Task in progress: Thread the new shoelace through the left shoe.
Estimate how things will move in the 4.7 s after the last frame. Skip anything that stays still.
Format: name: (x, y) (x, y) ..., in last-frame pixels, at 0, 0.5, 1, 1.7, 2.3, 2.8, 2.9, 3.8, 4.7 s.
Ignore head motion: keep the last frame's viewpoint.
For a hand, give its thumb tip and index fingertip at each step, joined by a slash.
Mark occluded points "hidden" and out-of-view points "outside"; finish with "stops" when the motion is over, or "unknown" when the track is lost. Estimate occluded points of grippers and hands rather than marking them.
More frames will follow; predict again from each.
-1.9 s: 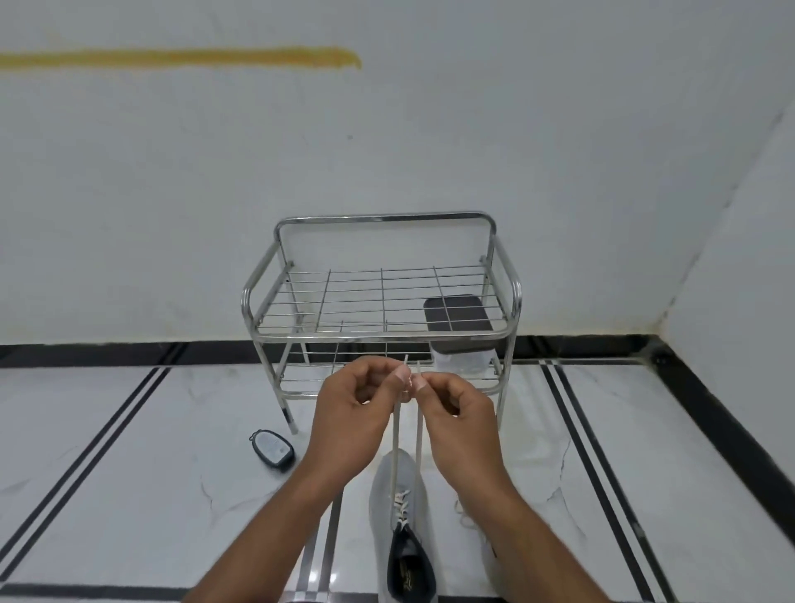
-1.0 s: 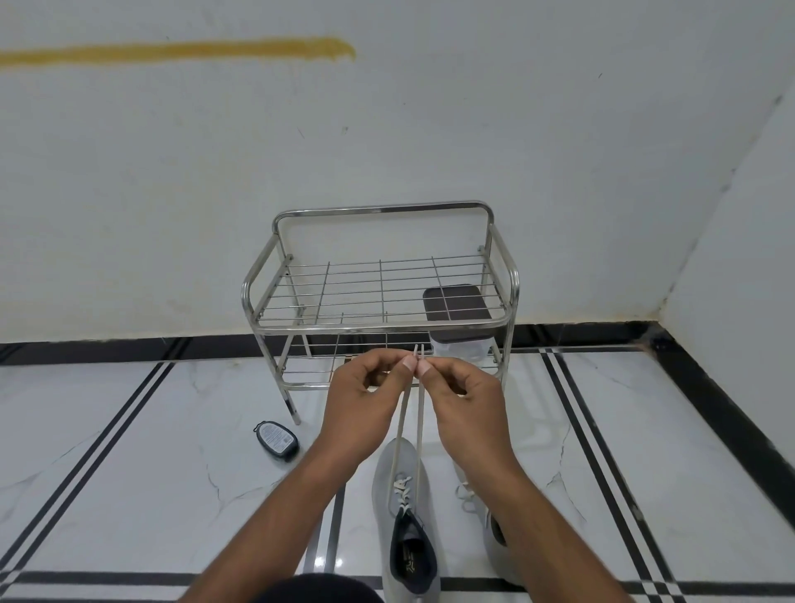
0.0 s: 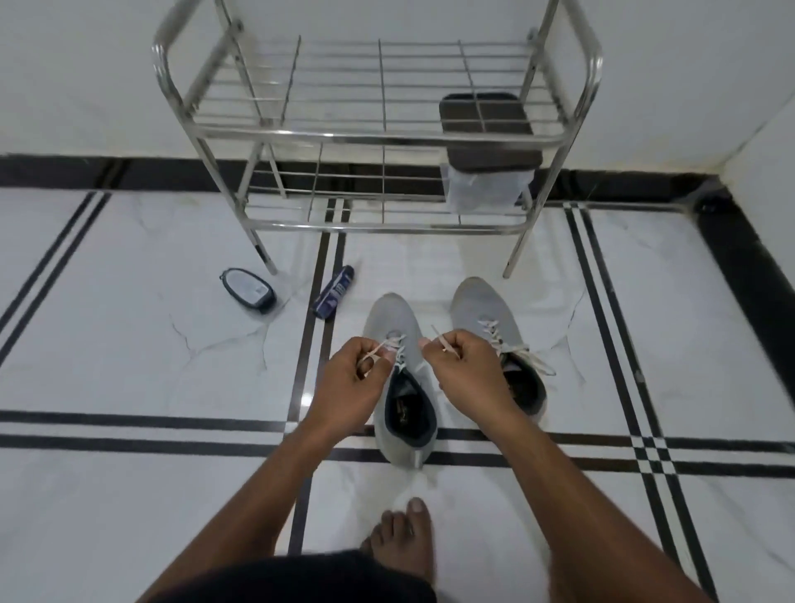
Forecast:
white shoelace: (397, 348) (396, 360) (400, 363) (406, 341) (428, 299) (426, 301) (427, 302) (411, 357) (405, 349)
left hand: (391, 352)/(386, 360) (403, 384)/(397, 372) (403, 384)/(400, 372) (402, 282)/(408, 276) (431, 163)/(440, 168) (419, 166)/(434, 169) (420, 166)/(435, 169) (410, 217)/(417, 226) (399, 296)/(399, 298)
right hand: (427, 337)/(437, 361) (416, 368)/(417, 380) (426, 369)/(413, 379) (445, 270)/(438, 269) (455, 175)/(448, 174) (454, 174)/(450, 168) (456, 173)/(451, 165) (452, 232)/(449, 240) (431, 306)/(420, 318)

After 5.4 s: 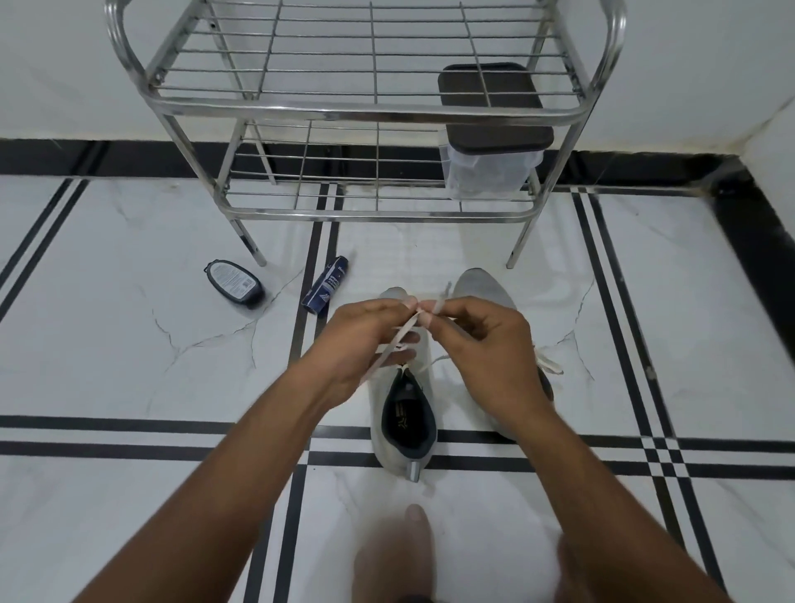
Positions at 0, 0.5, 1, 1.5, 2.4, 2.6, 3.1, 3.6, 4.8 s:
white shoelace: (405, 342) (400, 389) (398, 383) (398, 365) (400, 359) stops
left hand: (414, 302)/(422, 317) (289, 354)/(299, 363) (385, 396)/(375, 404) (346, 385)/(342, 394) (393, 371)/(399, 377) (401, 360)/(399, 355) (404, 363)/(403, 350) (403, 357)/(402, 354) (367, 346)/(378, 347)
right hand: (431, 315)/(428, 309) (541, 370)/(538, 373) (424, 399)/(422, 395) (466, 374)/(471, 379) (425, 365)/(418, 366) (419, 338)/(413, 348) (412, 360)/(406, 355) (413, 351)/(405, 365) (439, 357)/(440, 354)

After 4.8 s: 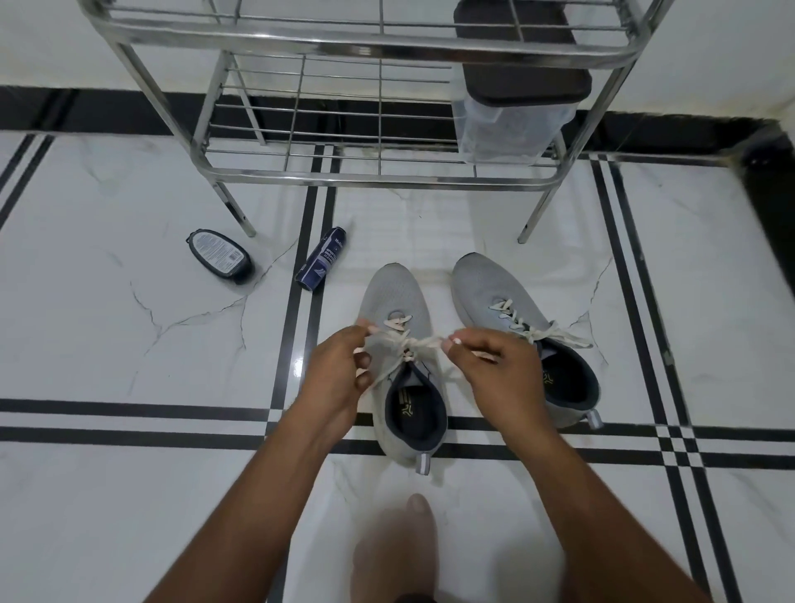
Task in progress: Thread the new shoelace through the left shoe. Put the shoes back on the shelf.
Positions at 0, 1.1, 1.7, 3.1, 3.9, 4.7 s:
grey sneaker (left shoe): (404, 363) (404, 363) (432, 353) outside outside outside
grey sneaker (right shoe): (525, 336) (525, 336) (508, 346) outside outside outside
white shoelace: (405, 342) (408, 365) outside stops
left hand: (368, 327)/(380, 328) (387, 374)/(372, 350) (426, 381)/(424, 378) outside outside (251, 234)/(198, 249)
right hand: (448, 341)/(449, 338) (465, 360)/(471, 358) (520, 395)/(526, 367) outside outside (306, 237)/(331, 257)

